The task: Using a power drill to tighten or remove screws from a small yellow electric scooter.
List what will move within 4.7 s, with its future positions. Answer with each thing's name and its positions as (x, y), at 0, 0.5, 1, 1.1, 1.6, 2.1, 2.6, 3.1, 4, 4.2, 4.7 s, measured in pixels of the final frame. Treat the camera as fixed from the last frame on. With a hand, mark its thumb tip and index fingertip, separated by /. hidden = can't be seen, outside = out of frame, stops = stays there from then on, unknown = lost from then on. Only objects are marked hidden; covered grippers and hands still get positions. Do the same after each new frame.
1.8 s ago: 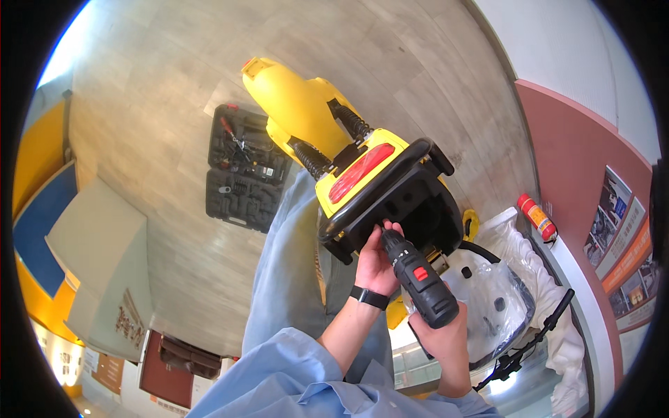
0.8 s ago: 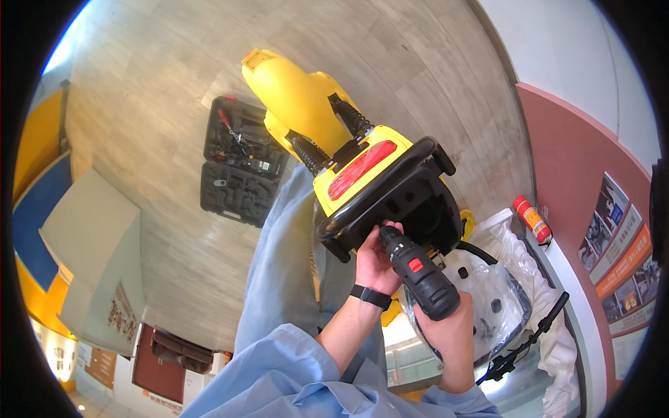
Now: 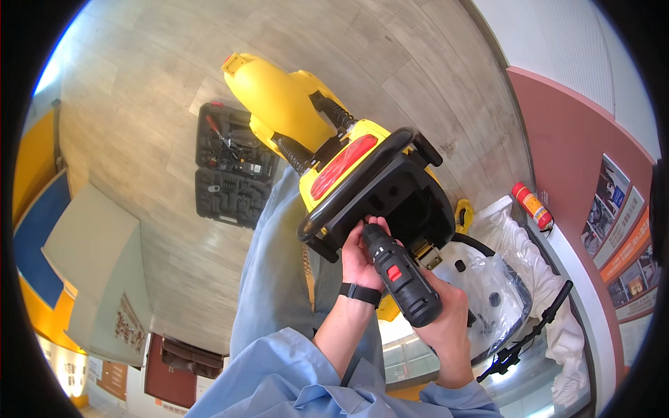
black cordless power drill: (403, 278) (407, 275) (401, 277) (404, 277) (415, 272) (403, 279) (379, 288) (360, 288) (366, 284) (373, 283) (360, 287)
left hand: (361, 221)/(366, 220) (360, 222)/(365, 219) (359, 223)/(365, 221) (361, 223)/(368, 220) (367, 245)/(377, 239) (339, 269)/(347, 253) (336, 262)/(334, 256) (333, 260)/(335, 244) (334, 260)/(336, 241) (330, 260)/(328, 255) (329, 260)/(328, 248)
right hand: (404, 298)/(414, 273) (406, 298)/(414, 275) (403, 300)/(410, 275) (403, 299)/(411, 275) (406, 301)/(412, 288) (391, 306)/(398, 292) (369, 309)/(380, 292) (350, 310)/(364, 288) (362, 307)/(377, 283) (360, 309)/(372, 286) (346, 309)/(361, 291)

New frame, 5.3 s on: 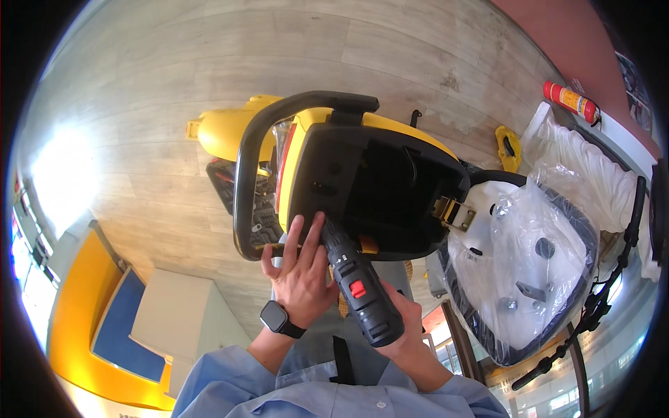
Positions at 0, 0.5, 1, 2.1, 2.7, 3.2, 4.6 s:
black cordless power drill: (363, 287) (358, 287) (360, 286) (367, 292) (364, 289) (366, 288) (383, 279)
left hand: (329, 268)/(323, 260) (333, 264)/(324, 243) (331, 265)/(326, 231) (300, 257)/(298, 246) (310, 269)/(304, 256) (312, 269)/(306, 255) (331, 266)/(326, 258)
right hand: (362, 307)/(370, 281) (357, 310)/(368, 279) (356, 316)/(369, 281) (362, 313)/(377, 284) (357, 312)/(372, 282) (359, 313)/(372, 279) (386, 308)/(391, 271)

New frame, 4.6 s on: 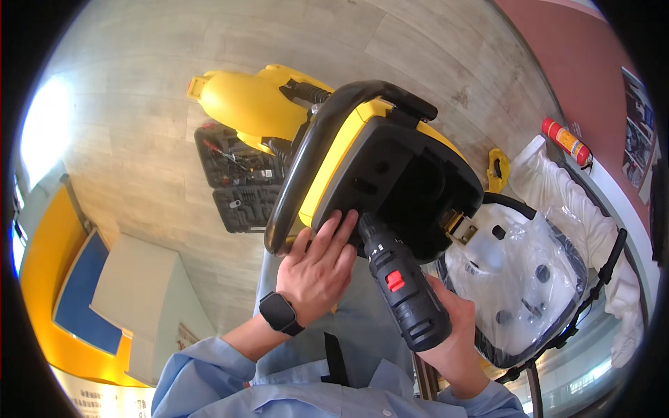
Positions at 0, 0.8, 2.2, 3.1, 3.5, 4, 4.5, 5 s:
left hand: (343, 265)/(341, 257) (336, 263)/(339, 250) (341, 257)/(338, 245) (340, 255)/(338, 249) (341, 254)/(342, 234) (343, 253)/(348, 214) (342, 255)/(347, 220) (344, 254)/(347, 229)
right hand: (404, 313)/(414, 278) (398, 316)/(406, 284) (399, 319)/(408, 286) (401, 316)/(413, 291) (400, 317)/(411, 290) (397, 318)/(407, 292) (396, 319)/(407, 290) (400, 315)/(411, 288)

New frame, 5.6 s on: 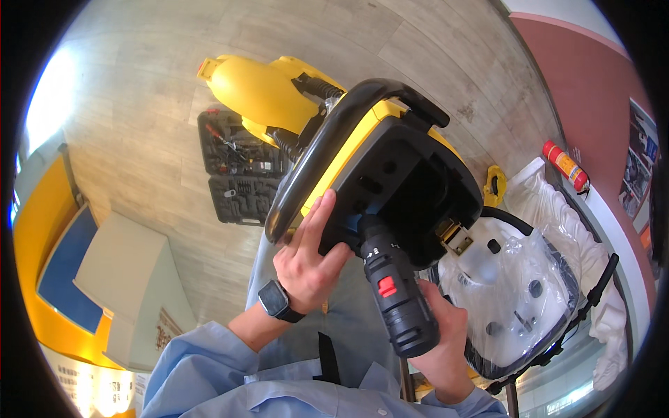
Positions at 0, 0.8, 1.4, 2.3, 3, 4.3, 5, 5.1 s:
black cordless power drill: (397, 288) (422, 259) (436, 250) (446, 239) (435, 254) (438, 252) (436, 250) (436, 246)
left hand: (340, 254)/(333, 253) (336, 259)/(298, 258) (317, 186)/(312, 180) (321, 189)/(322, 174) (322, 191)/(326, 177) (324, 193)/(326, 179) stops
right hand: (397, 318)/(410, 288) (424, 291)/(434, 261) (454, 254)/(448, 234) (465, 248)/(457, 227) (459, 216)/(452, 210) (461, 215)/(456, 210) (461, 211)/(461, 211) (462, 209)/(462, 209)

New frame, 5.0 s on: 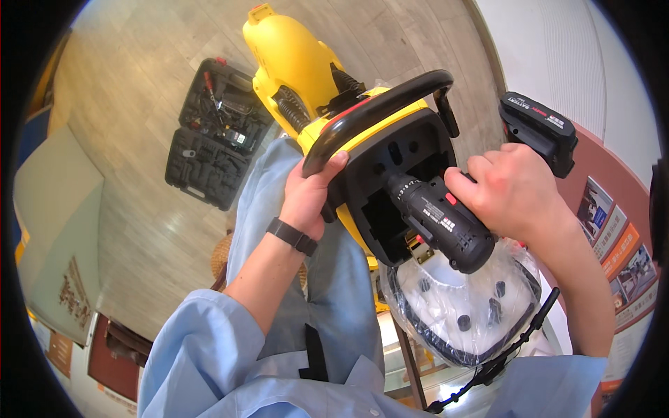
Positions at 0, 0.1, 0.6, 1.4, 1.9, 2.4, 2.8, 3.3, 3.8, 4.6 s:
black cordless power drill: (444, 219) (444, 217) (439, 223) (433, 222) (480, 233) (589, 205) (536, 257) (508, 287) (473, 288) (329, 379)
left hand: (342, 156)/(340, 147) (342, 156)/(340, 148) (336, 157)/(333, 149) (336, 158)/(333, 153) (341, 159)/(338, 153) (326, 158)/(318, 156) (411, 274)/(431, 279) (420, 287)/(426, 302) (388, 294)/(396, 304) (340, 394)/(358, 376)
right hand: (472, 188)/(474, 185) (472, 188)/(474, 185) (467, 197)/(471, 194) (466, 201)/(467, 198) (509, 238)/(503, 213) (565, 260)/(540, 226) (513, 316)/(491, 268) (484, 353)/(460, 284) (442, 338)/(435, 309) (327, 380)/(347, 356)

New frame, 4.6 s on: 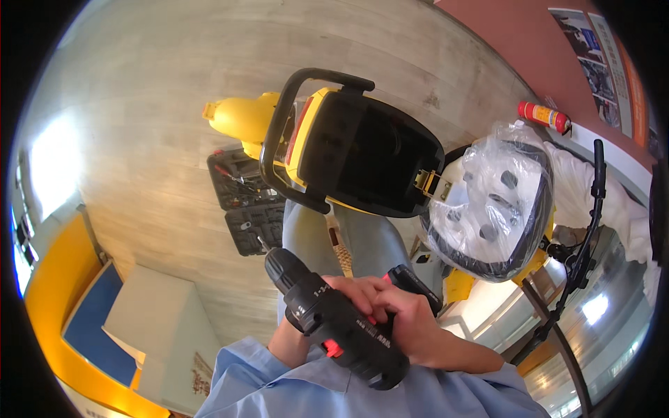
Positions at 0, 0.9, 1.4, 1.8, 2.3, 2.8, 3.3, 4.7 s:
black cordless power drill: (343, 326) (504, 383) outside outside (593, 380) (601, 379) (597, 387) hidden
left hand: (338, 332)/(357, 316) outside/(454, 375) outside outside outside/(522, 372) outside/(534, 384) outside unknown
right hand: (357, 332)/(363, 306) (457, 400)/(496, 388) outside outside outside/(598, 390) unknown

